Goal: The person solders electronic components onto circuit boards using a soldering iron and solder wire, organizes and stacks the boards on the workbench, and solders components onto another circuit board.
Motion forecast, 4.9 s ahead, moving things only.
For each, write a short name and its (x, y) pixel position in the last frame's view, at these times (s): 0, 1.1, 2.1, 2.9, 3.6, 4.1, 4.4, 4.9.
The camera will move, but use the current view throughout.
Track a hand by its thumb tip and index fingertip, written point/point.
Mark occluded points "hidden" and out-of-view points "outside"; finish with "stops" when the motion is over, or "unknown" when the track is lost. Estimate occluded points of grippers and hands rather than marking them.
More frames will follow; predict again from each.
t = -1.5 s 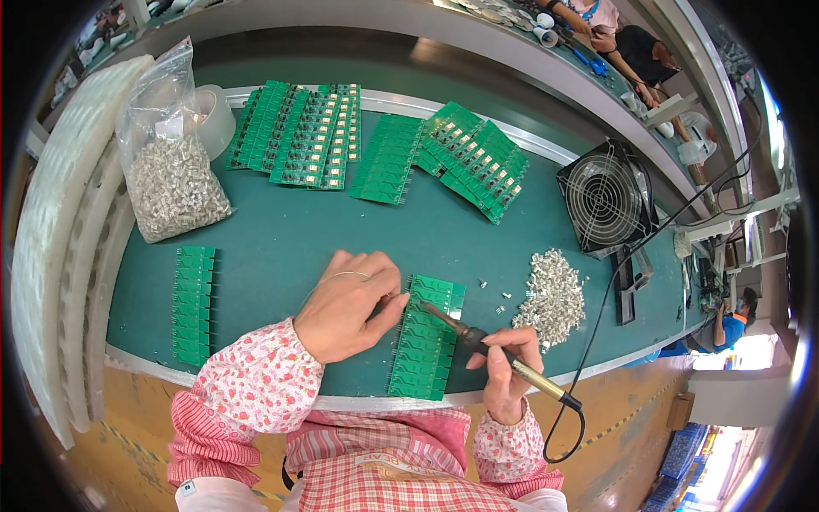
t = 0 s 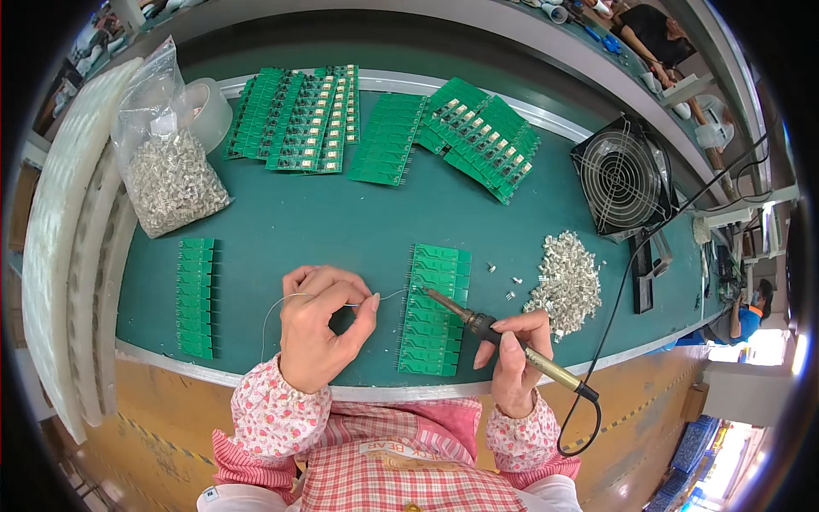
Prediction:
left hand: (369, 302)/(359, 310) (375, 303)/(366, 310) (380, 300)/(368, 309) (374, 303)/(362, 314) (382, 311)/(365, 321) stops
right hand: (502, 335)/(500, 325) (489, 339)/(490, 330) (488, 338)/(490, 327) (508, 340)/(504, 331) (493, 344)/(492, 337) stops

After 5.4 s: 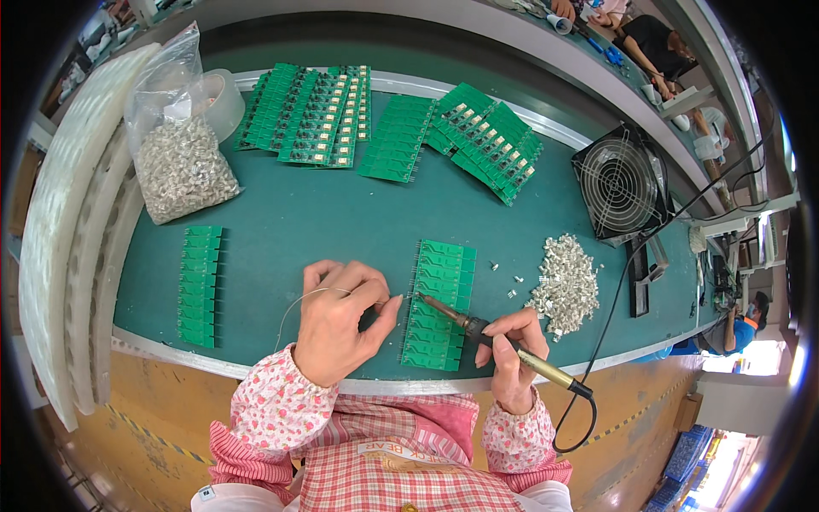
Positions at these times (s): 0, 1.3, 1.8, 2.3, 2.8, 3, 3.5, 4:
soldering iron: (494, 338) (493, 351) (494, 349) (494, 349) (508, 353) (503, 356) (495, 359) (493, 358)
left hand: (388, 303)/(379, 307) (391, 316)/(376, 324) (391, 312)/(377, 319) (395, 310)/(382, 316) (387, 312)/(375, 320) (386, 319)/(375, 326) (392, 321)/(380, 327) (392, 322)/(379, 328)
right hand: (496, 336)/(494, 329) (494, 352)/(492, 344) (501, 349)/(496, 340) (495, 348)/(492, 340) (517, 352)/(506, 345) (509, 354)/(501, 348) (499, 355)/(492, 351) (499, 355)/(492, 352)

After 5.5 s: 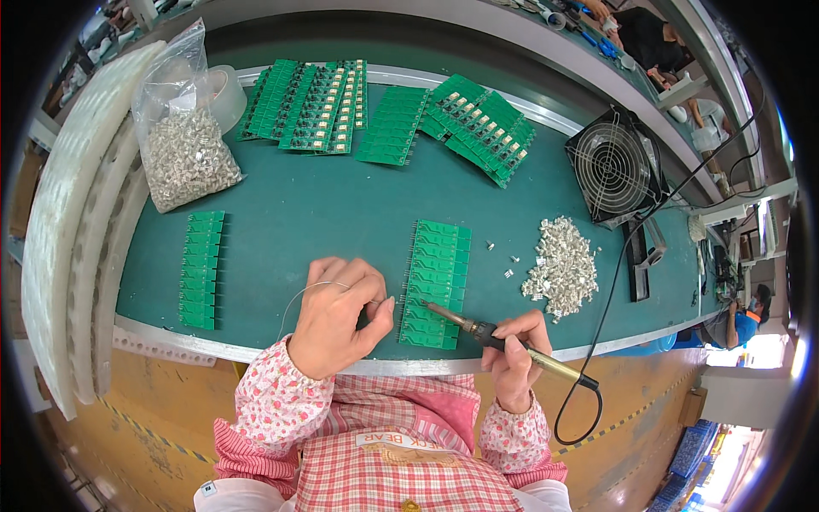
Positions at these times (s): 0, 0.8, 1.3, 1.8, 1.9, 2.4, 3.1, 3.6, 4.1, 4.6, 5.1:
soldering iron: (504, 342) (492, 347) (489, 348) (498, 344) (495, 345) (488, 346) (499, 347) (492, 353) stops
thin solder wire: (331, 283) (336, 288) (337, 290) (336, 288) (337, 288) (339, 287) (331, 290) (336, 300) stops
left hand: (383, 305)/(370, 309) (389, 314)/(377, 318) (390, 314)/(379, 317) (389, 312)/(379, 316) (391, 311)/(381, 314) (395, 311)/(386, 310) (384, 310)/(373, 313) (389, 326)/(378, 326) (390, 327)/(385, 324) stops
right hand: (506, 337)/(500, 331) (496, 341)/(490, 339) (493, 344)/(489, 342) (502, 344)/(495, 340) (499, 344)/(491, 339) (492, 344)/(488, 340) (504, 346)/(497, 339) (497, 350)/(490, 347) stops

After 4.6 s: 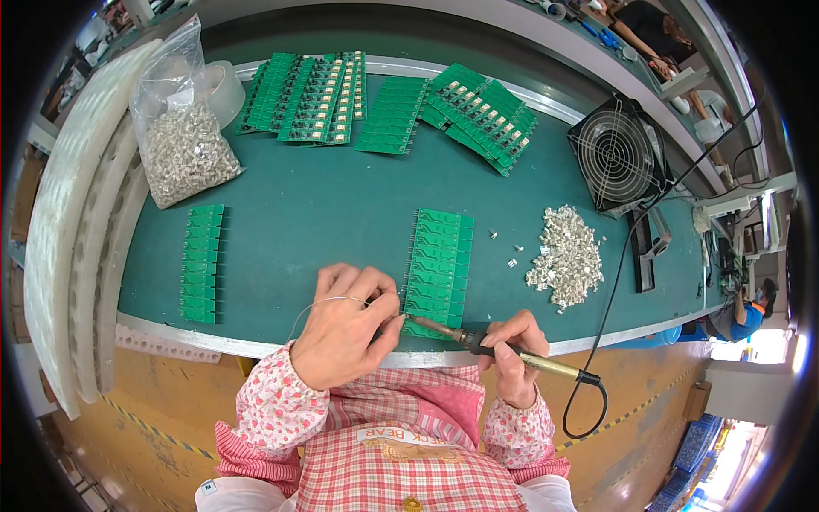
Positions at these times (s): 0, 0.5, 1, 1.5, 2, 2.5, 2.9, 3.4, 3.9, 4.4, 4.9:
soldering iron: (493, 347) (498, 344) (494, 344) (492, 344) (459, 354) (448, 359) (519, 357) (496, 360) stops
thin solder wire: (339, 297) (339, 295) (340, 296) (340, 296) (366, 365) (361, 359) (315, 313) (322, 318) stops
left hand: (391, 321)/(388, 315) (392, 318)/(386, 314) (394, 318)/(390, 311) (393, 316)/(388, 311) (409, 368)/(406, 362) (407, 371)/(398, 370) (363, 323)/(346, 332) (373, 338)/(357, 346) (374, 332)/(359, 343) stops
right hand: (496, 345)/(492, 340) (502, 342)/(495, 338) (499, 341)/(491, 338) (496, 342)/(489, 339) (437, 370)/(438, 352) (422, 376)/(422, 363) (504, 355)/(511, 339) (493, 356)/(497, 350) (485, 356)/(492, 354) (480, 360)/(487, 358) (492, 360)/(497, 353)

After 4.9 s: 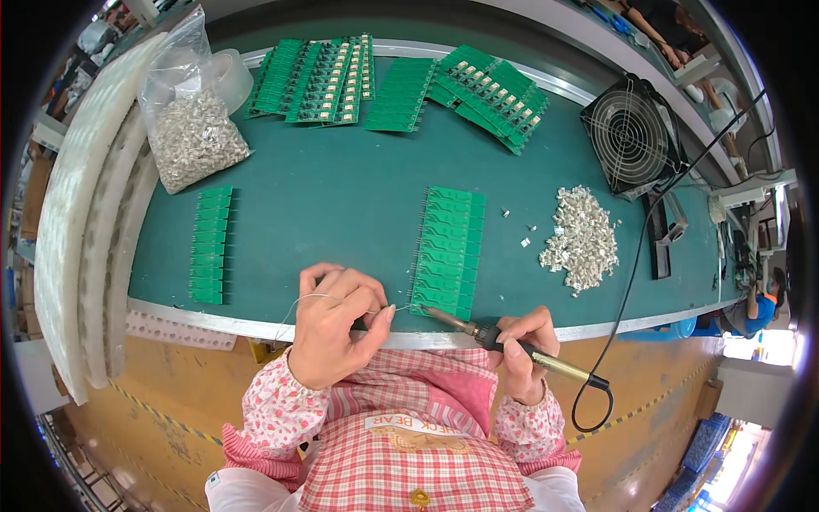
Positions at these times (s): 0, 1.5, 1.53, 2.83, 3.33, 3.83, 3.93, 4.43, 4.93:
soldering iron: (507, 344) (539, 311) (540, 308) (547, 141) (546, 126) (545, 133) (552, 142) (494, 282) (503, 272)
thin solder wire: (330, 297) (320, 292) (320, 291) (396, 323) (358, 290) (236, 288) (225, 290) (343, 303) (331, 263)
green circuit board panel: (448, 252) (448, 252) (448, 252) (342, 262) (314, 244) (215, 240) (207, 242) (197, 249) (197, 249)
green circuit board panel: (490, 106) (490, 106) (490, 106) (485, 99) (487, 96) (490, 105) (493, 110) (422, 229) (426, 239)
left hand: (384, 309)/(369, 319) (376, 299)/(356, 316) (374, 298)/(354, 317) (433, 326)/(432, 299) (385, 288)/(391, 254) (262, 292)/(267, 255) (249, 294)/(253, 257) (396, 306)/(392, 297) (393, 287)/(379, 279)
right hand: (504, 341)/(509, 334) (533, 317)/(528, 307) (533, 316)/(528, 305) (521, 144)/(541, 99) (519, 134)/(536, 88) (514, 147)/(534, 92) (521, 157)/(542, 96) (448, 323)/(476, 267) (452, 304)/(472, 276)

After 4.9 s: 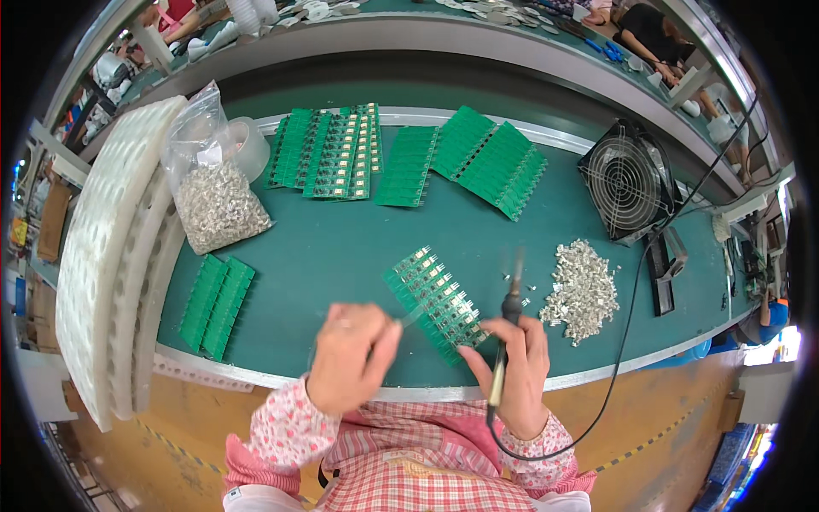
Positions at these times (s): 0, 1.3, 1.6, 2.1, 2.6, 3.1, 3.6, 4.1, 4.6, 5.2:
soldering iron: (507, 330) (561, 328) (565, 328) (579, 334) (566, 352) (454, 357) (544, 328) (529, 330) (524, 328) (516, 336)
thin solder wire: (352, 326) (422, 244) (424, 245) (379, 245) (361, 259) (350, 284) (391, 313) (390, 243) (394, 247) (395, 250)
green circuit board panel: (436, 303) (484, 305) (489, 306) (506, 296) (509, 302) (430, 323) (456, 334) stops
left hand: (408, 347)/(395, 340) (447, 284)/(436, 256) (443, 274)/(436, 257) (368, 247)/(370, 279) (348, 263)/(353, 294) (366, 298)/(356, 304) (443, 342)/(429, 331) (424, 278)/(405, 283) (434, 284)/(411, 292) (433, 287)/(409, 294)
right hand: (460, 360)/(478, 336) (520, 339)/(556, 319) (524, 340)/(560, 318) (539, 336)/(573, 318) (529, 344)/(552, 339) (417, 386)/(432, 349) (530, 365)/(539, 313) (531, 321)/(531, 321) (523, 321)/(525, 321) (511, 332)/(519, 329)

